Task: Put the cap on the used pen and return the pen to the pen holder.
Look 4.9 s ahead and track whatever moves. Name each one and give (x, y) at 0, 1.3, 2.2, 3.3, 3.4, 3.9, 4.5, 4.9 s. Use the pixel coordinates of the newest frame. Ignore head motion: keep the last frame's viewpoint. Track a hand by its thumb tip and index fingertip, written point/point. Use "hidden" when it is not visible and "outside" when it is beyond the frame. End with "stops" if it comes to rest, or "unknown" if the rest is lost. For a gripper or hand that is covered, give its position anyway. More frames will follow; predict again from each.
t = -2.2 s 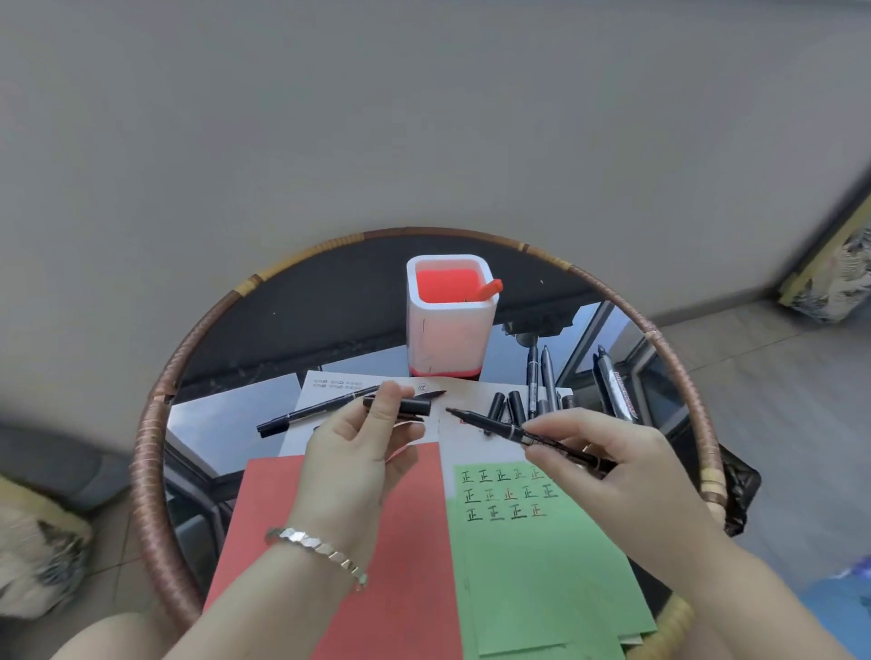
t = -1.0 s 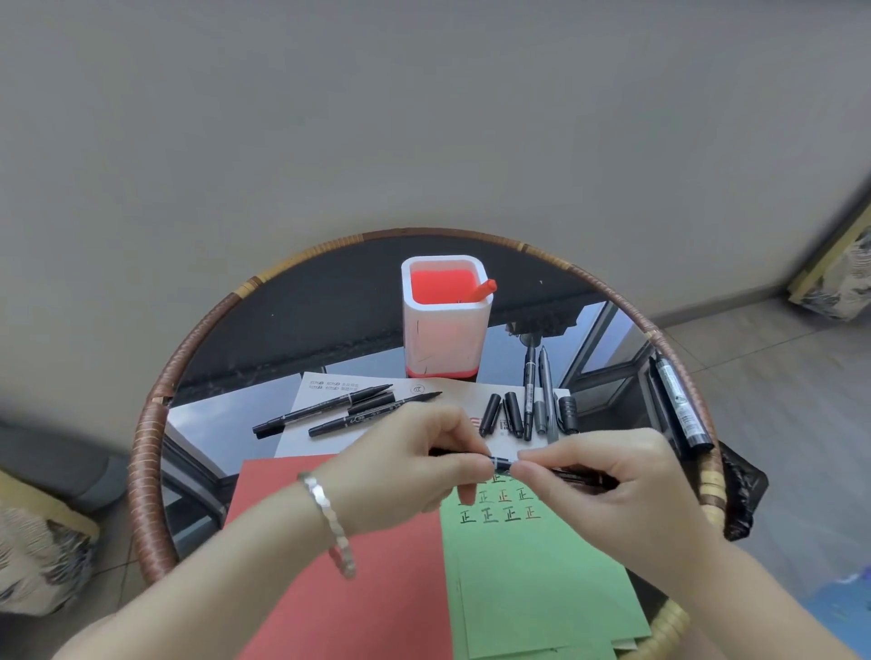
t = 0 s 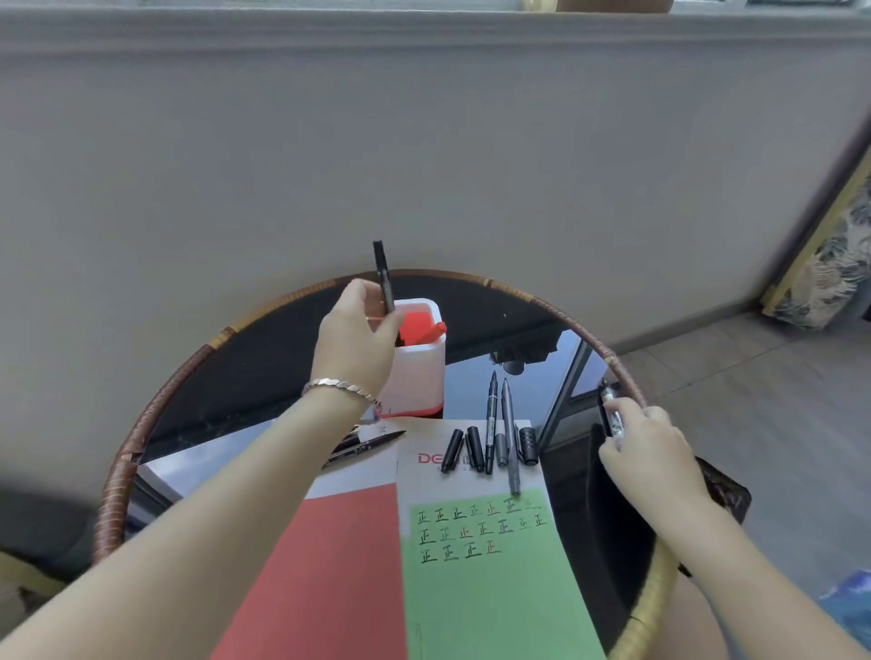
slim black pen: (386, 288) (430, 335) stops
thick marker with silver label: (614, 415) (566, 452) (473, 504) (645, 432) (700, 415) hidden hidden hidden
wide black marker cap: (528, 446) (414, 446) (405, 481) (582, 403) (646, 389) hidden hidden hidden
gray pen: (510, 438) (510, 438) (510, 438) (510, 438) (510, 438) (510, 438) (513, 436) (532, 416)
small gray pen cap: (501, 450) (501, 450) (501, 450) hidden hidden hidden (388, 437) (384, 444)
left hand: (399, 303)/(393, 293) (410, 411)/(429, 429) (415, 465)/(429, 481) (503, 420)/(498, 388) (512, 433)/(517, 399) (509, 452)/(527, 426) (385, 412)/(390, 405) (390, 437)/(382, 419)
right hand: (619, 438)/(606, 403) (569, 464)/(549, 442) (492, 515)/(465, 492) (643, 445)/(635, 429) (693, 428)/(684, 410) (638, 434)/(626, 427) (501, 430)/(510, 406) (531, 439)/(531, 407)

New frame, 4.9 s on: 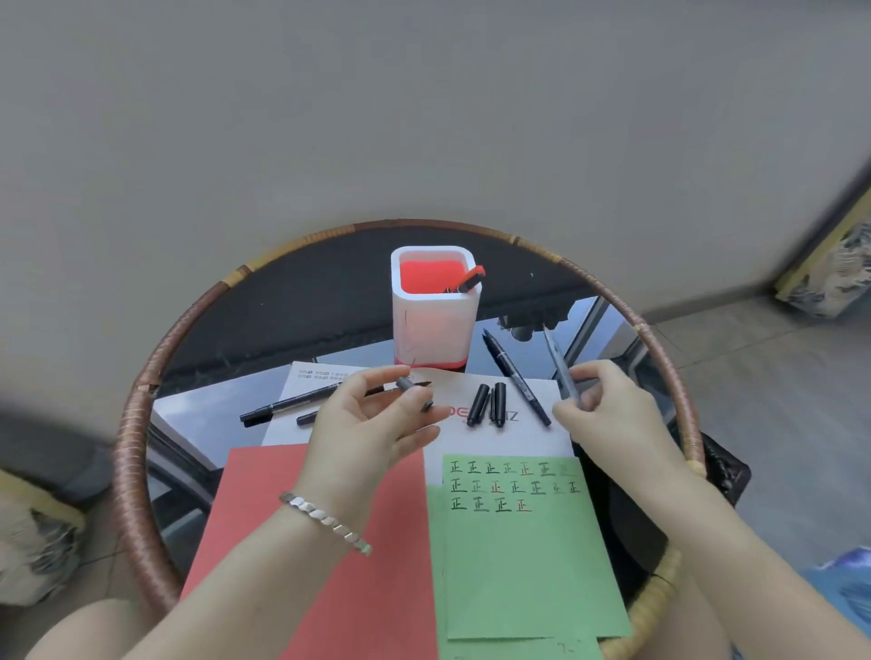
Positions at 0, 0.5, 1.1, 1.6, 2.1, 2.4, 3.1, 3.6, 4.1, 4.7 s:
gray pen: (563, 376) (530, 443) (512, 452) (525, 437) (416, 343) (404, 265) (404, 272) stops
small gray pen cap: (414, 392) (415, 402) (428, 409) (445, 392) (340, 313) (383, 233) (396, 259) stops
slim black pen: (517, 378) (517, 378) (517, 378) (517, 378) (517, 378) (515, 378) (599, 389) (582, 396) (588, 398) (527, 418)
black pen cap: (499, 404) (499, 404) (499, 404) (499, 404) (499, 404) (499, 404) (497, 413) (496, 419) (454, 377) (406, 423)
left hand: (425, 384)/(416, 365) (414, 384)/(402, 375) (448, 404)/(433, 397) (470, 404)/(453, 384) (366, 304)/(361, 287) (392, 233)/(391, 210) (520, 406)/(528, 367) (502, 420)/(484, 404) (445, 373)/(464, 371) (419, 417)/(433, 412)
right hand: (561, 398)/(562, 367) (531, 464)/(528, 448) (509, 474)/(508, 456) (524, 470)/(524, 439) (501, 427)/(495, 391) (527, 389)/(520, 360) (621, 403)/(600, 395) (606, 410)/(583, 400) (615, 396)/(595, 392) (629, 400)/(557, 402)

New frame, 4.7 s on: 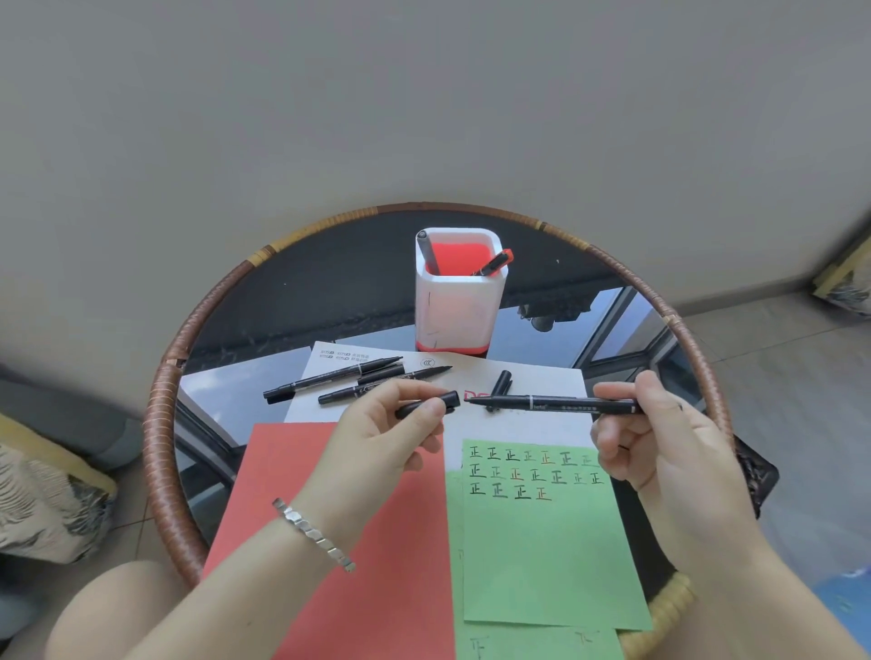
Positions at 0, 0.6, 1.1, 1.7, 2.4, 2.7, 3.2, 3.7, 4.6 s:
slim black pen: (555, 404) (551, 442) (548, 408) (508, 388) (473, 218) (467, 263) stops
black pen cap: (429, 406) (459, 439) (463, 397) (447, 374) (480, 206) hidden hidden hidden hidden
slim black pen: (384, 384) (384, 384) (384, 384) (384, 384) (384, 384) (384, 384) (384, 384) (423, 384) (438, 425)
black pen cap: (498, 388) (498, 388) (498, 388) (498, 388) (498, 388) (498, 388) (507, 383) (534, 391) (553, 393)
left hand: (441, 400)/(455, 396) (488, 444)/(492, 433) (508, 408)/(498, 405) (497, 388)/(481, 377) (484, 217)/(481, 196) (417, 303)/(420, 290) (373, 421)/(379, 403) (427, 394)/(434, 400) (445, 436)/(455, 422)
right hand: (668, 388)/(586, 390) (570, 432)/(558, 440) (535, 428)/(518, 410) (514, 407)/(496, 418) (526, 382)/(512, 391) (496, 378)/(497, 357) (497, 389)/(506, 368) (543, 390)/(535, 381) (561, 385)/(552, 383)

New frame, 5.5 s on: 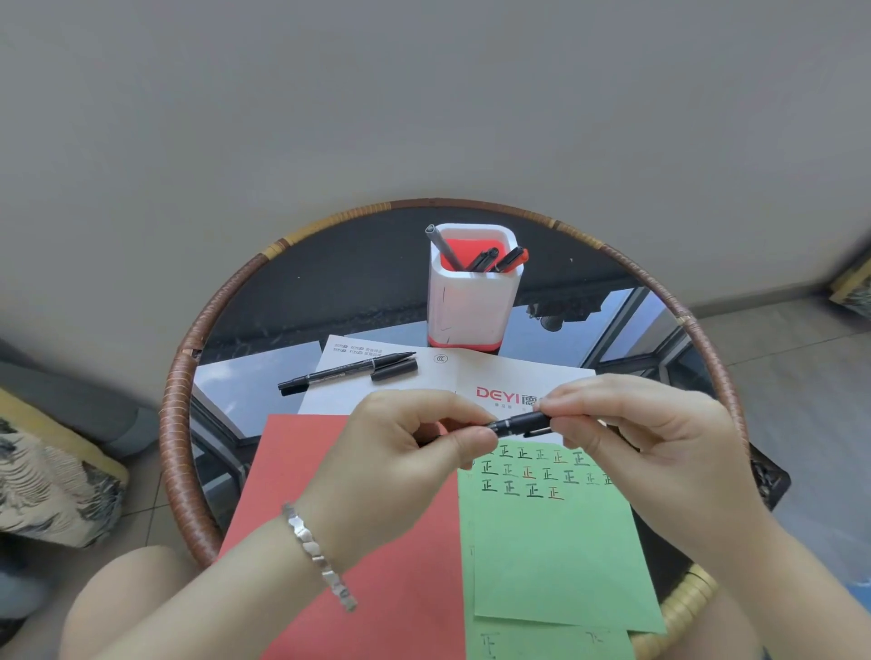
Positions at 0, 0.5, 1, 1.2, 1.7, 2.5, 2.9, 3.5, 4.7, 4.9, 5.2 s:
slim black pen: (487, 430) (508, 428) (493, 377) (588, 208) (454, 258) (454, 258) (454, 258) (454, 258) (454, 258) (454, 258) hidden
black pen cap: (536, 422) (543, 414) (519, 366) (651, 179) hidden hidden hidden hidden hidden hidden hidden
slim black pen: (347, 370) (347, 370) (347, 370) (372, 359) (342, 352) (342, 381) (438, 403) (473, 407) (634, 164) (529, 176) (472, 247)
black pen cap: (393, 369) (393, 369) (393, 369) (393, 369) (393, 369) (468, 336) (558, 354) (530, 373) (711, 156) (563, 140) hidden
left hand: (499, 434)/(513, 441) (496, 439)/(522, 416) (461, 376)/(456, 386) (354, 367)/(359, 353) (323, 359)/(329, 364) (345, 394)/(349, 394) (436, 415)/(441, 402) (468, 426)/(474, 426) (464, 251)/(415, 188) (465, 272)/(468, 219) (461, 269)/(466, 220)
right hand: (556, 415)/(532, 406) (551, 448)/(519, 413) (521, 348)/(509, 358) (620, 174)/(631, 161) (499, 253)/(512, 218) (461, 347)/(452, 296) (557, 350)/(569, 314) (527, 382)/(531, 345) (647, 187)/(733, 109) (544, 158)/(556, 101) (483, 241)/(477, 229)

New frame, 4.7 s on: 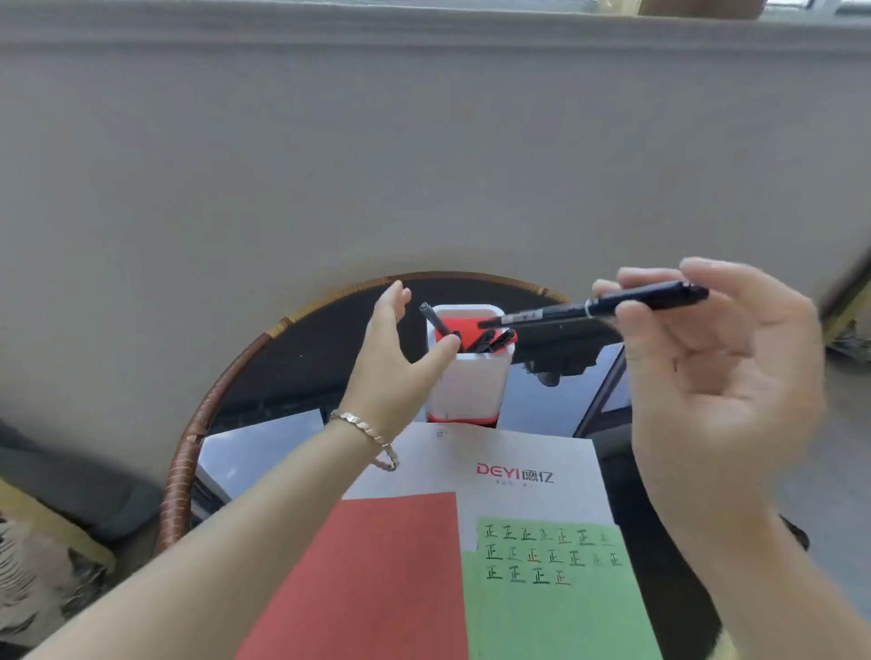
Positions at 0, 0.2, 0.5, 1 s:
slim black pen: (592, 308) (510, 290) (463, 338) (475, 334)
black pen cap: (656, 297) (536, 260) hidden hidden
left hand: (457, 336)/(410, 278) (459, 353)/(460, 304) (455, 351)/(457, 305) (454, 355)/(463, 320)
right hand: (612, 303)/(670, 255) (523, 266)/(529, 223) (474, 329)/(468, 316) (470, 333)/(468, 335)

